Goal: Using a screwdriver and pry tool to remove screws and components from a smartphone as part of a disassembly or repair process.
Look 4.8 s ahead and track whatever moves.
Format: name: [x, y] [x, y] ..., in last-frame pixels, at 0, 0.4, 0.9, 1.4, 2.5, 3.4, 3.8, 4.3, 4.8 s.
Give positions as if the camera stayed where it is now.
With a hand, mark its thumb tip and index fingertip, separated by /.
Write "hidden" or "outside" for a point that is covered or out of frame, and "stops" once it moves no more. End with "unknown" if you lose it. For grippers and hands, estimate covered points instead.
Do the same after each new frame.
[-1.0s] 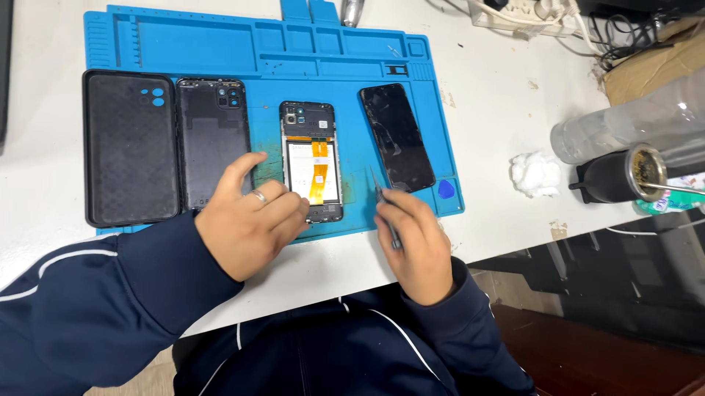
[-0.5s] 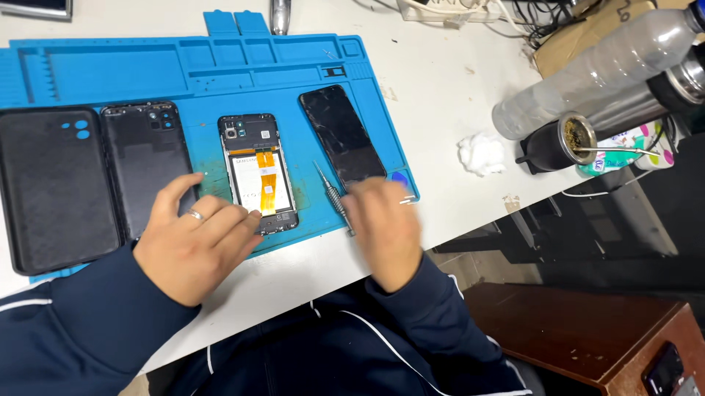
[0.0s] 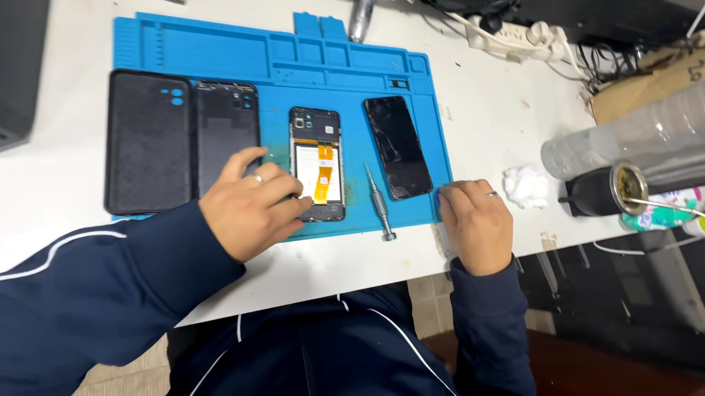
blue plastic pry pick: [417, 208] [394, 219] [362, 234] [323, 230] [323, 230] [325, 230] [323, 227] [330, 227] [332, 225]
left hand: [302, 217]/[301, 204] [299, 218]/[301, 204] [303, 219]/[303, 207] [312, 215]/[309, 205] [316, 225]/[307, 209] [315, 220]/[309, 208] [315, 220]/[310, 208] [312, 223]/[312, 207] [315, 216]/[310, 215]
right hand: [442, 198]/[442, 193] [452, 195]/[445, 190] [378, 235]/[372, 236] [330, 234]/[332, 241] [332, 229]/[337, 241] [329, 231]/[335, 244] [324, 229]/[332, 241] [335, 226]/[338, 238] [337, 225]/[339, 237]

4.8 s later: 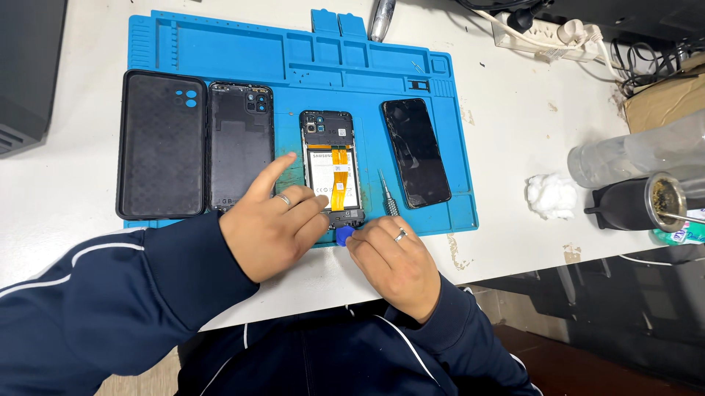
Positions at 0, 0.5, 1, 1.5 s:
left hand: [326, 222]/[321, 221] [292, 94]/[288, 98] [290, 63]/[287, 78] [316, 190]/[310, 176]

